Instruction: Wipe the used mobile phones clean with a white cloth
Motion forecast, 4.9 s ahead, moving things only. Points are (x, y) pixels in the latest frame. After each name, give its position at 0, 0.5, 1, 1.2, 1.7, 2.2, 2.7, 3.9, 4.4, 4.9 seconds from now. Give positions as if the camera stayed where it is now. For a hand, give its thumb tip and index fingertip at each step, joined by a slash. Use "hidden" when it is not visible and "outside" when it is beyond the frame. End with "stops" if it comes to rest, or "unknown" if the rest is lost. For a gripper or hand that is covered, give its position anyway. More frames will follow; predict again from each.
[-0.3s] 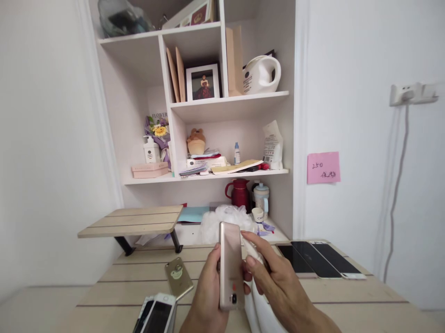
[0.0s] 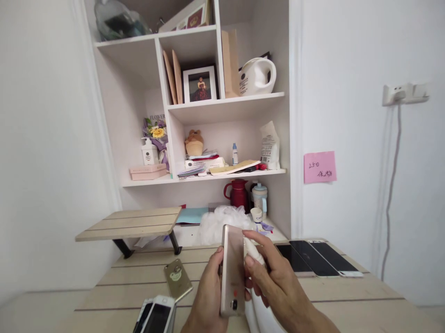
rose-gold smartphone: (233, 270) (235, 274) (237, 276) (239, 278) (232, 266) (217, 259) (231, 272) (222, 263) (214, 257) (222, 261)
small white spray bottle: (253, 253) (254, 259) (261, 255) (261, 255) (251, 274) (261, 259) (271, 245) (257, 272) (250, 290) (254, 289)
left hand: (226, 248)/(246, 261) (229, 253)/(245, 262) (231, 258)/(250, 264) (235, 261)/(251, 264) (225, 249)/(235, 252) (207, 246)/(224, 246) (222, 249)/(248, 260) (211, 246)/(230, 248) (203, 246)/(219, 242) (217, 249)/(221, 249)
right hand: (251, 256)/(244, 236) (249, 259)/(242, 243) (253, 256)/(248, 240) (254, 257)/(248, 241) (247, 283)/(235, 261) unknown

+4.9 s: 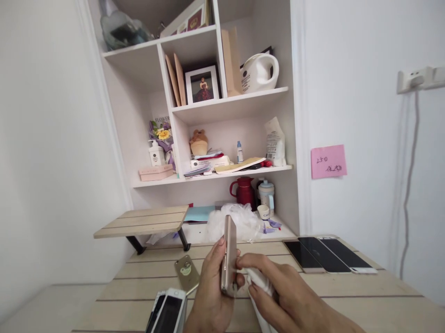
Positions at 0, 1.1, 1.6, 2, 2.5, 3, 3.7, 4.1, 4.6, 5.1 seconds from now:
rose-gold smartphone: (229, 255) (246, 269) (235, 263) (225, 256) (225, 251) (236, 267) (196, 242) (192, 241) (192, 242) (194, 244)
small white spray bottle: (259, 280) (270, 260) (255, 289) (255, 288) (258, 283) (278, 249) (257, 245) (243, 249) stops
left hand: (224, 244)/(228, 244) (228, 246)/(245, 245) (224, 244)/(236, 242) (219, 243)/(229, 243) (219, 243)/(230, 239) (230, 249)/(253, 260) (189, 236)/(204, 230) (181, 233)/(194, 223) (181, 234)/(196, 224) (184, 234)/(198, 224)
right hand: (258, 291)/(237, 264) (263, 268)/(251, 249) (257, 301)/(233, 280) (257, 297)/(236, 270) (258, 289)/(239, 267) (270, 252)/(262, 235) (253, 248)/(252, 242) (239, 247)/(239, 243) (237, 246)/(238, 242) unknown

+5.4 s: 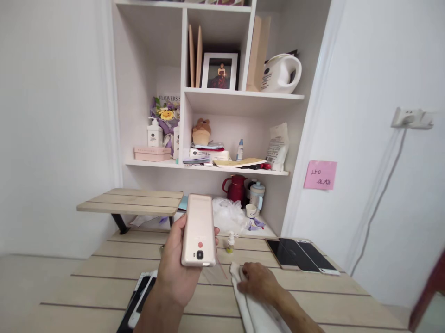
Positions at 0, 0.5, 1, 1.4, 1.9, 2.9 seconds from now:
rose-gold smartphone: (199, 230) (215, 240) (235, 257) (231, 256) (235, 248) (222, 241)
white cloth: (254, 307) (252, 263) (266, 272) (253, 257) (235, 256) (226, 260)
left hand: (192, 218)/(206, 212) (210, 222)/(227, 230) (231, 231)/(250, 250) (228, 233)/(242, 248) (231, 234)/(238, 245) (217, 226)/(226, 235)
right hand: (239, 274)/(240, 270) (245, 247)/(245, 249) (260, 246)/(249, 238) (251, 255)/(237, 238) (239, 283)/(223, 264) (237, 291)/(221, 256)

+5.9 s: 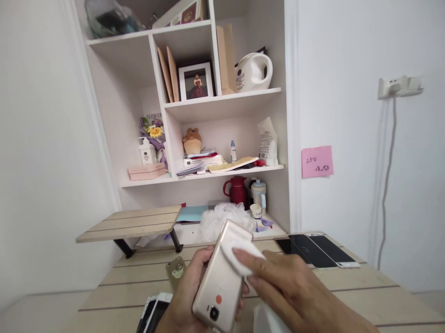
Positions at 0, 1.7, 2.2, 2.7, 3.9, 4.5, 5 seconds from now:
rose-gold smartphone: (222, 276) (236, 258) (232, 263) (235, 263) (234, 282) (237, 270) (240, 272)
white cloth: (245, 257) hidden hidden hidden (262, 292) (267, 278) (267, 258)
left hand: (215, 246)/(242, 264) (220, 245)/(237, 249) (216, 244)/(237, 248) (216, 243)/(238, 247) (227, 251)/(247, 253) (240, 277)/(247, 248) (238, 289)/(251, 257)

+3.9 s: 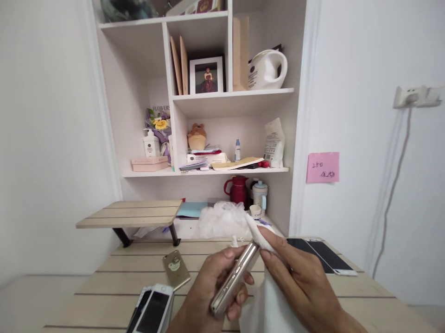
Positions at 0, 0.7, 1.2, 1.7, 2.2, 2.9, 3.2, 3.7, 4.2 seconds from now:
rose-gold smartphone: (234, 279) (239, 267) (242, 270) (244, 272) (241, 271) (238, 272) (240, 275) (237, 266) (257, 261)
white cloth: (264, 291) (270, 278) (272, 258) (271, 257) (273, 258) (276, 286) (276, 288) (270, 284) (282, 287)
left hand: (229, 248)/(249, 252) (243, 275)/(250, 246) (241, 286)/(253, 256) (244, 289)/(246, 255) (241, 293)/(256, 263) (243, 279)/(255, 257) (244, 278)/(259, 265) (233, 253)/(254, 261) (259, 271)/(271, 263)
right hand: (269, 258)/(255, 233) (272, 263)/(258, 231) (282, 269)/(261, 238) (282, 275)/(263, 244) (279, 270)/(259, 236) (278, 263)/(257, 242) (278, 262)/(259, 242) (263, 259)/(257, 278) (279, 254)/(263, 237)

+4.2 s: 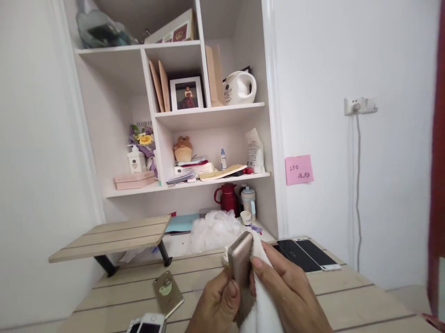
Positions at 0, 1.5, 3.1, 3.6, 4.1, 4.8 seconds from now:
rose-gold smartphone: (241, 273) (240, 269) (227, 273) (218, 277) (223, 277) (230, 276)
white cloth: (263, 296) (229, 285) (226, 298) (248, 293) (232, 295) (233, 288)
left hand: (241, 283)/(255, 272) (201, 290)/(227, 256) (192, 294)/(218, 259) (188, 303)/(224, 255) unknown
right hand: (258, 262)/(245, 247) (239, 299)/(224, 269) (229, 312)/(218, 276) (250, 272)/(238, 240) (240, 307)/(229, 270) (243, 305)/(230, 269)

